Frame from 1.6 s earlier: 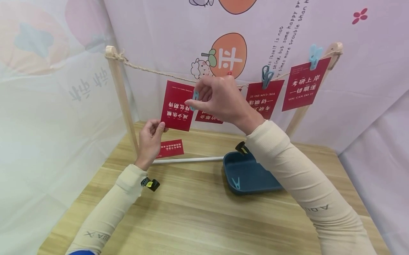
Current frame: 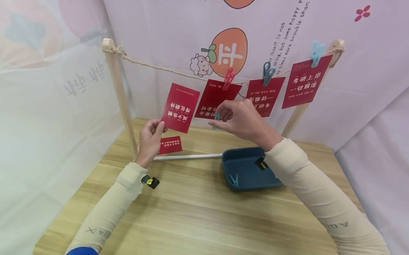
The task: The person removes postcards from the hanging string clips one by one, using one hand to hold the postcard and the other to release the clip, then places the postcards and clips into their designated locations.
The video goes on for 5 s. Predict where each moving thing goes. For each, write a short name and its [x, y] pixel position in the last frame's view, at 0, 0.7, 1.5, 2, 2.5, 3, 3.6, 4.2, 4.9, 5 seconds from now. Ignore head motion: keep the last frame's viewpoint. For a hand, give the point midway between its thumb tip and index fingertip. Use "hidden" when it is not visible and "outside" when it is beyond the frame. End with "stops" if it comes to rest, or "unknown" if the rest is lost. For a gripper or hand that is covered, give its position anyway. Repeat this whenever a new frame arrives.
red postcard: [181, 108] [182, 110] [186, 115] [187, 118] [190, 121] [192, 125] [194, 130] [195, 134] stops
light blue clothespin: [216, 121] [222, 128] [231, 135] [235, 140] [239, 144] [240, 147] [242, 150] [243, 156] [247, 165] [247, 166]
left hand: [167, 122] [169, 122] [174, 124] [175, 124] [176, 125] [177, 126] [180, 128] [182, 132] [187, 133] [187, 133]
right hand: [216, 119] [223, 127] [232, 134] [236, 139] [239, 143] [241, 146] [242, 150] [243, 155] [247, 164] [247, 165]

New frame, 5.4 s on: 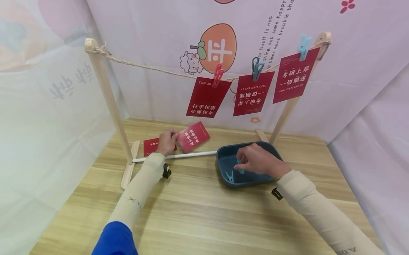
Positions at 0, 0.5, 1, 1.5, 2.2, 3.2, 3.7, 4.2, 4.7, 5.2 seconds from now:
light blue clothespin: [241, 166] [241, 169] [241, 172] [240, 175] [241, 176] [237, 177] stops
left hand: [182, 134] [184, 137] [184, 140] [184, 141] [184, 141] [181, 135] [184, 131] [190, 127] [192, 124] [193, 121]
right hand: [241, 165] [240, 168] [240, 169] [241, 173] [243, 175] [241, 159] [241, 151] [240, 146] [239, 141] [239, 135]

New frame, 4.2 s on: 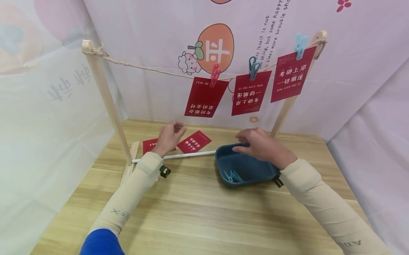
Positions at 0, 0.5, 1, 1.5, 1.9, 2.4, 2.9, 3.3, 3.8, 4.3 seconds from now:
left hand: [189, 127] [190, 124] [191, 121] [192, 116] stops
right hand: [239, 145] [238, 141] [237, 134] [237, 126] [237, 119] [232, 103] [227, 82] [220, 72] [216, 71] [217, 70]

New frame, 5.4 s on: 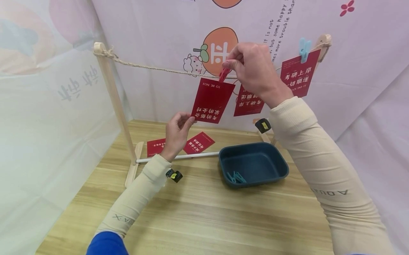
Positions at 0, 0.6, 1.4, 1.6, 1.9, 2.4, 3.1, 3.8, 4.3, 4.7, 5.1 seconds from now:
red postcard: [212, 101] [211, 101] [210, 102] [208, 103] [208, 104] [207, 105] [207, 107] [204, 110] [201, 114] [198, 116] [196, 120]
red clothespin: [225, 72] [225, 70] [232, 77] [232, 81] [231, 89] [232, 95] [234, 105] [236, 115] [237, 125] [237, 132] [238, 136]
left hand: [198, 117] [197, 118] [195, 117] [194, 117] [193, 117] [191, 117] [190, 119] [187, 121] [184, 124] [181, 125] [179, 127]
right hand: [230, 62] [231, 61] [233, 76] [233, 79] [234, 83] [235, 91] [236, 101] [237, 112] [239, 124] [239, 130] [239, 134]

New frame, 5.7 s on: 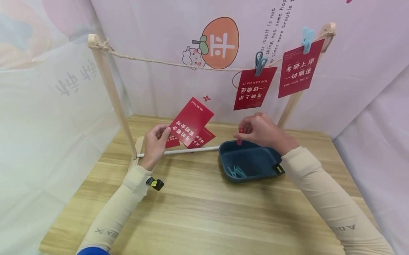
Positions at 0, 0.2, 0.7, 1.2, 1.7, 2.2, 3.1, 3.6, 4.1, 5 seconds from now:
red postcard: [190, 122] [189, 123] [182, 130] [176, 137] [172, 144] [166, 151] [157, 163] [157, 166] [159, 171] [159, 171]
red clothespin: [240, 137] [240, 138] [240, 144] [243, 147] [243, 151] [244, 152] [244, 157] [245, 159] [246, 162] [247, 166]
left hand: [174, 127] [171, 129] [165, 134] [161, 139] [155, 144] [149, 148] [142, 154] [143, 156] [146, 158] [147, 160]
right hand: [240, 135] [240, 137] [241, 143] [243, 146] [244, 150] [244, 152] [243, 156] [244, 159] [245, 162] [246, 165]

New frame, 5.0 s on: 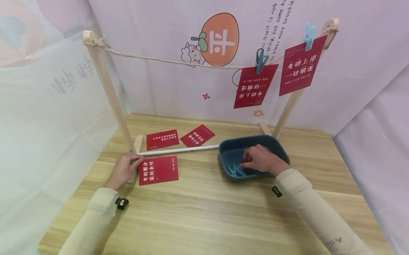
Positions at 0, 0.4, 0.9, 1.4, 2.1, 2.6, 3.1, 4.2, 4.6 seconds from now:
left hand: [147, 159] [146, 160] [145, 160] [149, 156] [161, 151] [167, 146] [175, 142] [198, 134] [207, 129]
right hand: [247, 164] [246, 164] [246, 161] [247, 157] [252, 151] [254, 148] [256, 142] [267, 127] [268, 119]

